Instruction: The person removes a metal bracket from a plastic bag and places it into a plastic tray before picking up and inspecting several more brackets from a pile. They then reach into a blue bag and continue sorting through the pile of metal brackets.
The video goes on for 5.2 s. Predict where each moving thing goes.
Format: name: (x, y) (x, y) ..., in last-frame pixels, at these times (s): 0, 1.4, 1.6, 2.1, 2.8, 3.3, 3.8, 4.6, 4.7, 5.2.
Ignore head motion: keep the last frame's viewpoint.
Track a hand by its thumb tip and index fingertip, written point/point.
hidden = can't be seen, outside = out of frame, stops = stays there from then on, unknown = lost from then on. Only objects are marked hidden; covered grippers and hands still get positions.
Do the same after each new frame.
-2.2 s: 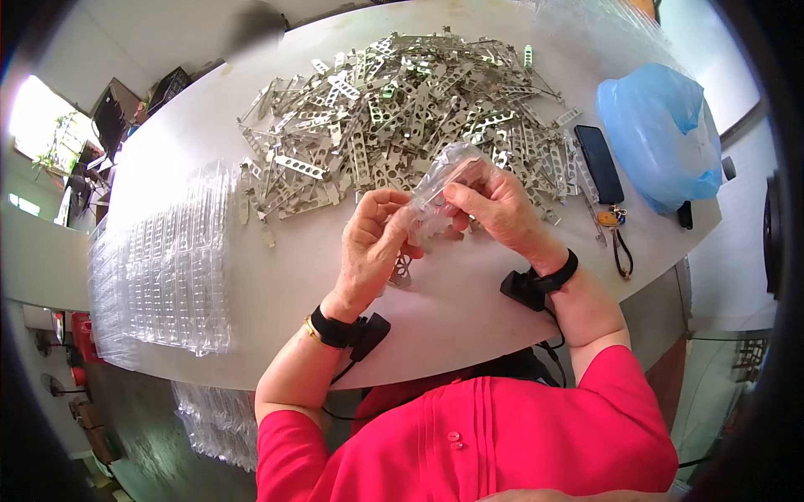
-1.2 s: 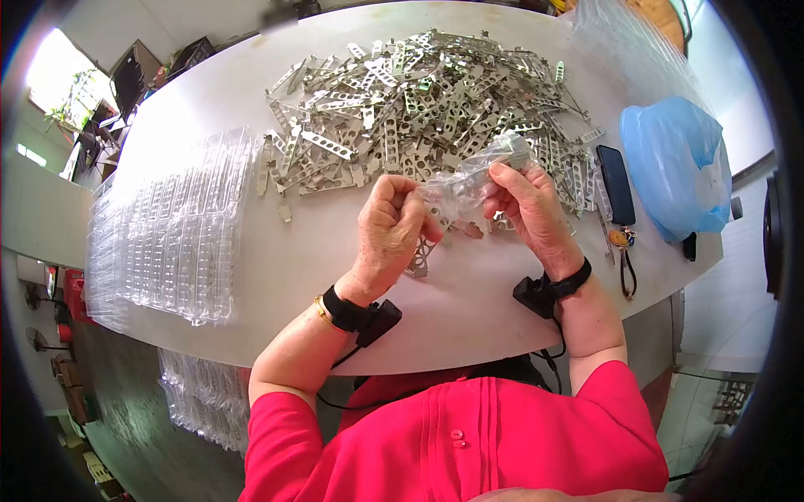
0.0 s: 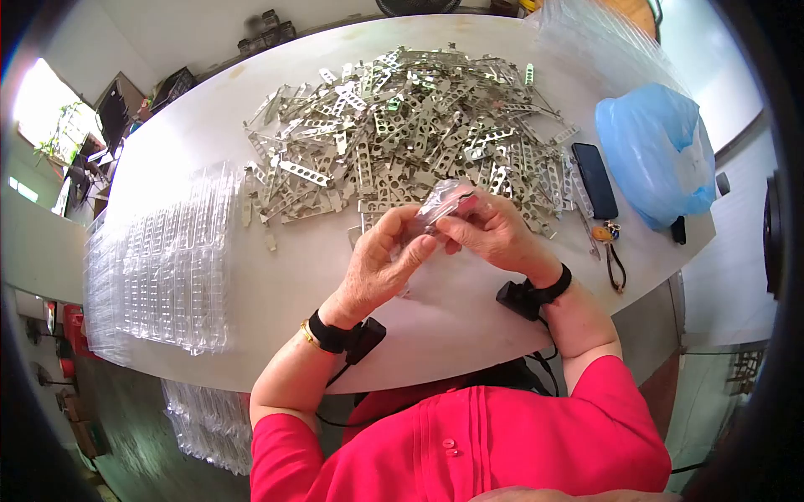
metal bracket in clear plastic bag: (435, 208) (430, 205) (437, 211) (442, 220) (445, 222) (447, 220) (426, 200) (438, 209) (441, 207) (342, 165)
left hand: (425, 238)/(423, 212) (408, 226)/(410, 219) (414, 230)/(414, 223) (423, 236)/(420, 235) (425, 240)/(422, 238) (424, 239)/(423, 237) (414, 228)/(417, 230) (425, 237)/(426, 226) (427, 237)/(426, 228) (323, 194)/(323, 185)
right hand: (446, 224)/(441, 220) (455, 206)/(451, 210) (474, 186)/(466, 182) (469, 190)/(465, 189) (472, 185)/(465, 185) (475, 179)/(469, 181) (448, 208)/(446, 199) (449, 211)/(453, 205) (451, 211)/(454, 204) (466, 188)/(460, 176)

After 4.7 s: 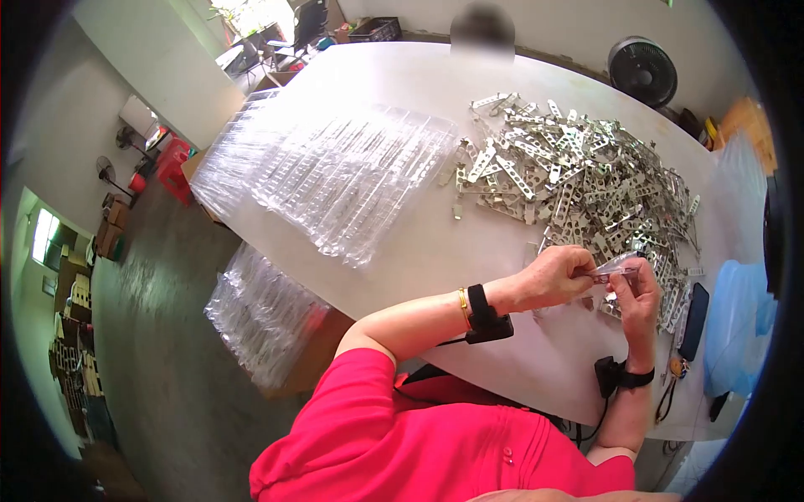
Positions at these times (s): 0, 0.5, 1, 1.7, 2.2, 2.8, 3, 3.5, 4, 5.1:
metal bracket in clear plastic bag: (611, 269) (576, 196) (269, 132) (267, 143) (271, 151) (273, 153) hidden hidden hidden hidden
left hand: (589, 284)/(591, 278) (551, 206)/(553, 200) (265, 140)/(262, 142) (259, 152)/(257, 152) (262, 161)/(261, 161) (267, 162)/(264, 164) (269, 157)/(269, 158) (266, 150)/(261, 148) (434, 148)/(437, 132) (572, 253)/(568, 247)
right hand: (615, 276)/(619, 272) (633, 266)/(632, 255) (632, 265)/(631, 256) (632, 257)/(635, 240) (632, 257)/(636, 239) (629, 259)/(632, 240) (629, 258)/(633, 239) (635, 261)/(636, 241) (652, 262)/(654, 244) (649, 263)/(650, 245)

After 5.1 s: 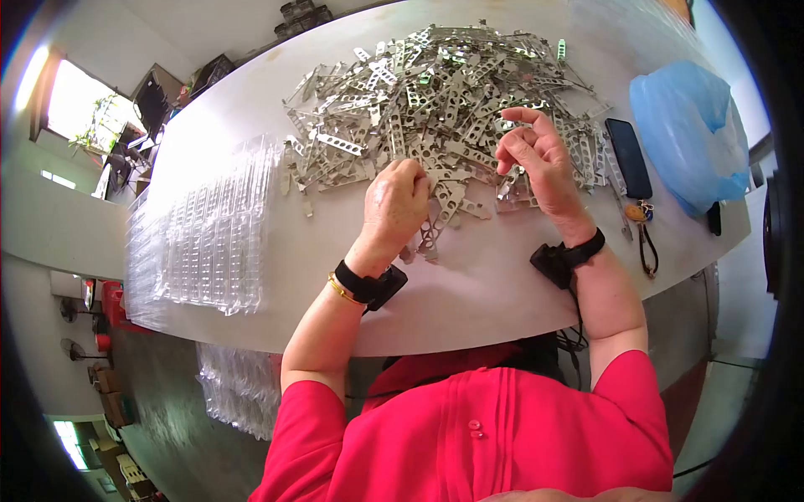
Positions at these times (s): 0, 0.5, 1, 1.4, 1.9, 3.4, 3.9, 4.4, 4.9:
perforated metal bracket: hidden (429, 170) (433, 159) (450, 156) (451, 151) (443, 177) stops
left hand: (426, 179)/(420, 176) (403, 158)/(410, 150) (400, 156)/(408, 149) (411, 163)/(419, 152) (405, 155)/(407, 147) (401, 182)/(410, 174) (397, 180)/(408, 172) stops
right hand: (511, 137)/(504, 117) (479, 177)/(473, 161) (487, 163)/(481, 149) (497, 156)/(493, 141) (500, 158)/(494, 140) (489, 183)/(489, 158) stops

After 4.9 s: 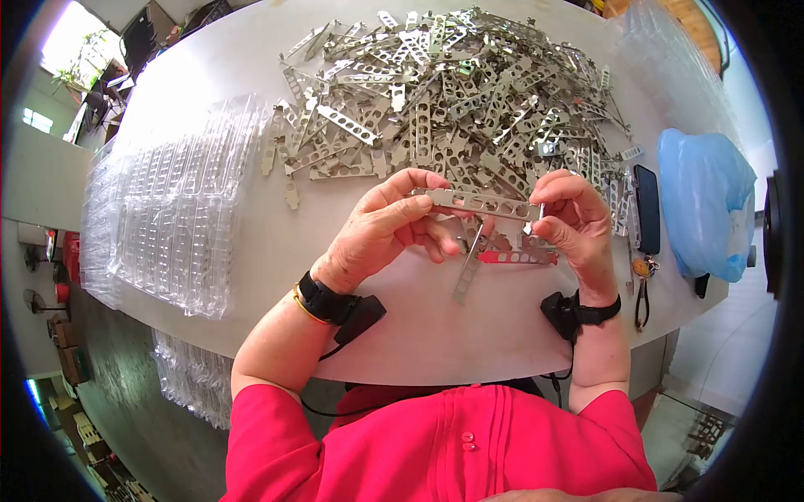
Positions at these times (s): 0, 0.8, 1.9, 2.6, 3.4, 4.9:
perforated metal bracket: (481, 203) (483, 211) (518, 170) (509, 166) (454, 298) (429, 314)
perforated metal bracket: (471, 261) (471, 261) (471, 261) (471, 239) (388, 181) (483, 211)
left hand: (426, 193)/(443, 187) (425, 197)/(443, 208) (453, 220)/(454, 231) (464, 249)/(455, 257) (387, 166)/(397, 175) (447, 234)/(456, 232)
right hand: (537, 227)/(542, 199) (548, 215)/(542, 225) (578, 183)/(567, 186) (585, 182)/(575, 177) (486, 311)/(485, 305) (524, 213)/(520, 183)

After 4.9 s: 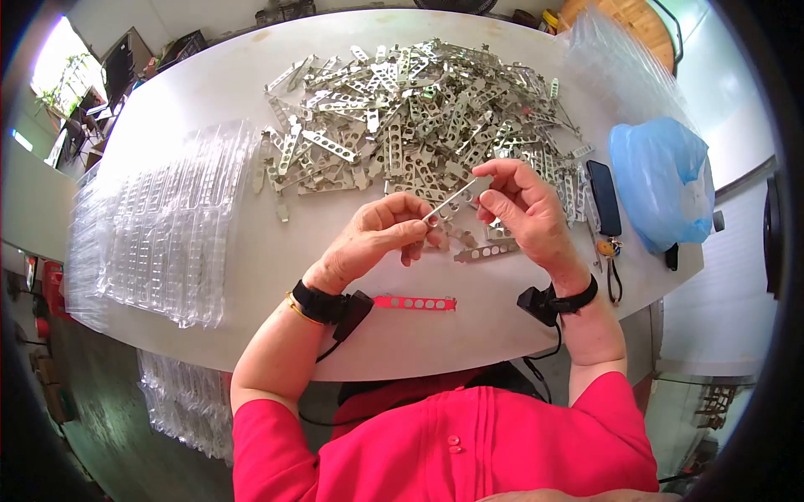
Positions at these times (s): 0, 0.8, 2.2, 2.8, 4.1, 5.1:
perforated metal bracket: (452, 201) (461, 185) (462, 190) (462, 193) (471, 197) (464, 210)
left hand: (424, 222)/(432, 223) (410, 204)/(417, 183) (412, 210)/(420, 186) (405, 197)/(424, 199) (429, 231)/(425, 227) (445, 254)/(436, 254)
right hand: (486, 198)/(479, 174) (492, 187)/(494, 156) (495, 194)/(497, 162) (505, 184)/(498, 177) (503, 182)/(485, 168) (478, 200)/(464, 194)

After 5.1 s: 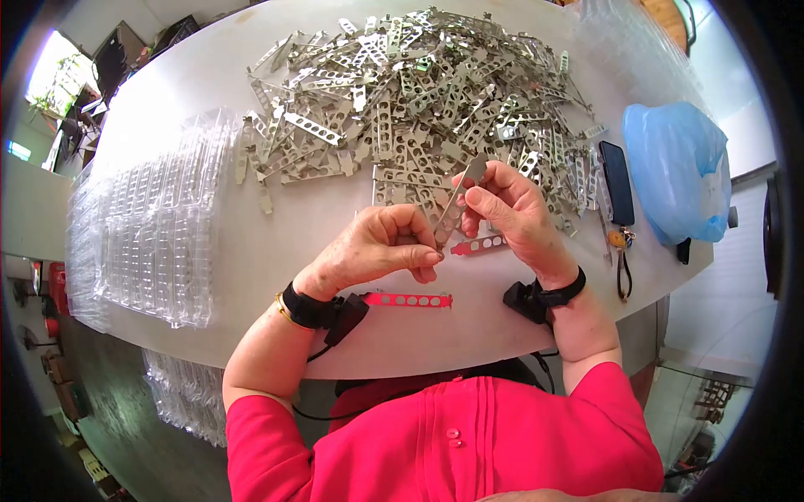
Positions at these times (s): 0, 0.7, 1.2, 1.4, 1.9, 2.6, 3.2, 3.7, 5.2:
perforated metal bracket: (408, 300) (408, 300) (401, 298) (405, 301) (450, 204) (414, 215) (422, 225) (429, 231) (429, 232)
perforated metal bracket: (459, 203) (452, 242) (428, 306) (423, 316) (454, 226) (441, 235) (454, 224) (449, 229) (446, 233)
left hand: (437, 253)/(428, 251) (378, 181)/(384, 190) (370, 175)/(374, 183) (371, 175)/(375, 183) (382, 183)/(391, 189) (404, 195)/(412, 212) (413, 204)/(425, 217) (417, 213)/(427, 222) (420, 213)/(425, 226)
right hand: (475, 191)/(461, 183) (456, 240)/(449, 238) (435, 308)/(424, 302) (432, 317)/(424, 312) (452, 217)/(454, 215) (446, 224)/(450, 231) (452, 214)/(453, 208) (446, 221)/(448, 215) (443, 225)/(445, 220)

